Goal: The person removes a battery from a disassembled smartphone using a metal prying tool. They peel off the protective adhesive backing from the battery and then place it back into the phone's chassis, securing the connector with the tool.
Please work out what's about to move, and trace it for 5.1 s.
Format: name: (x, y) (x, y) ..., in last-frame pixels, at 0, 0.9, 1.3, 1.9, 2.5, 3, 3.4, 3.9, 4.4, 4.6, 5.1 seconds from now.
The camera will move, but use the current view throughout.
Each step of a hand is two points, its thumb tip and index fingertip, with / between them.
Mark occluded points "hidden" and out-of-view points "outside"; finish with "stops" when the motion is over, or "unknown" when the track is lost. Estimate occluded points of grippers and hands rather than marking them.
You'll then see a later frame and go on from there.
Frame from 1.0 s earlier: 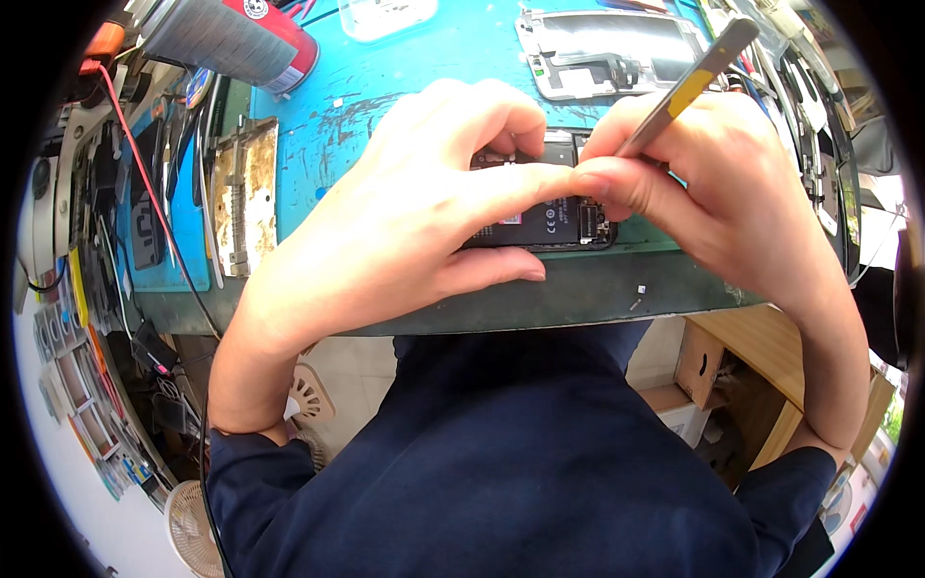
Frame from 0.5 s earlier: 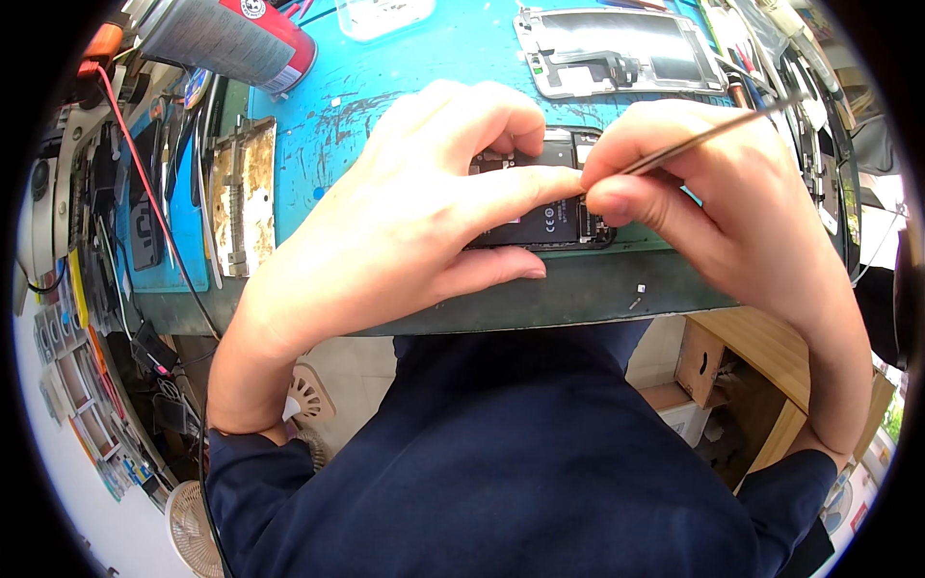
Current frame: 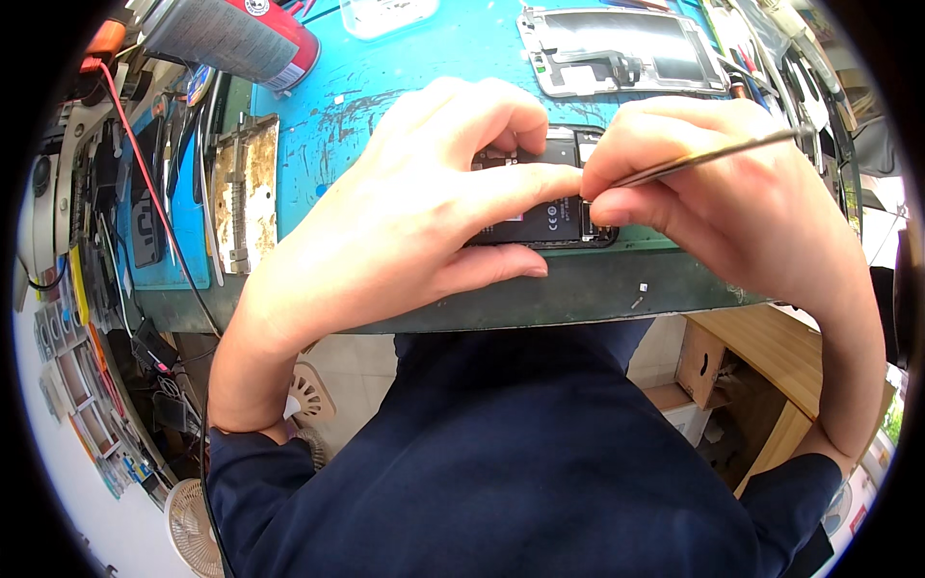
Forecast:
metal tweezers with yellow label: (682, 163) (675, 124) (718, 195) (702, 232) (706, 241) (705, 244) (705, 246) (704, 249) (727, 229) (704, 252) (709, 229)
left hand: (511, 260)/(564, 183) (512, 262)/(556, 182) (521, 268)/(571, 187) (527, 268)/(569, 187) (525, 273)/(564, 196) (525, 268)/(568, 194) (524, 267)/(569, 196) (519, 269)/(565, 199) (512, 272)/(558, 192) (509, 267)/(553, 183) (512, 264)/(558, 177)
right hand: (597, 213)/(609, 183) (594, 163)/(602, 162) (654, 199)/(645, 183) (636, 239)/(631, 200) (622, 242)/(631, 203) (622, 242)/(633, 207) unknown

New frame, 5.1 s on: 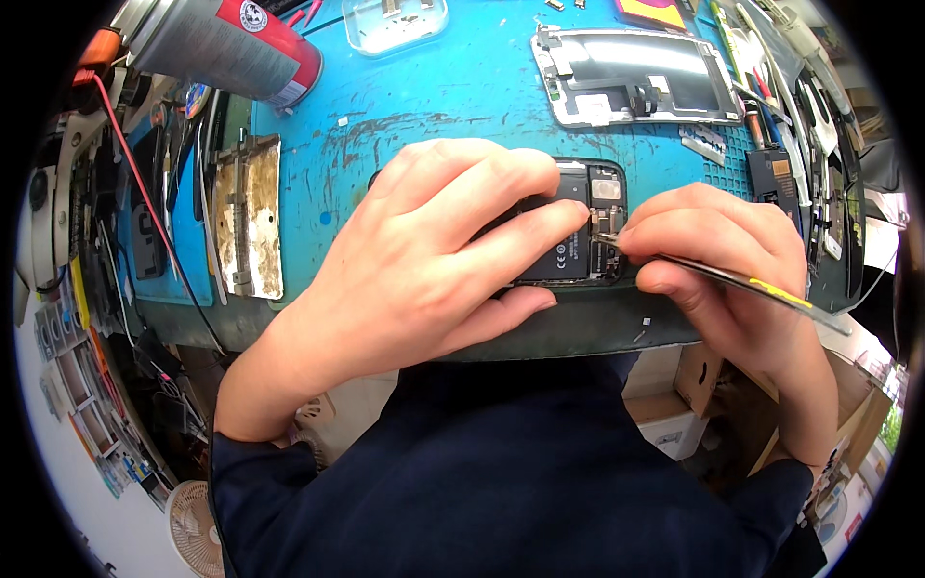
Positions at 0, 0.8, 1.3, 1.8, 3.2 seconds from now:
metal tweezers with yellow label: (715, 273) (697, 177) (697, 161) (658, 140) (709, 214)
left hand: (517, 293)/(568, 211) (513, 289)/(574, 215) (496, 279)/(564, 217) (505, 281)/(557, 209) (504, 283)/(577, 220)
right hand: (626, 288)/(636, 239) (628, 207)/(632, 207) (610, 199)/(609, 214) (609, 192)/(607, 193) (632, 234)/(632, 220)

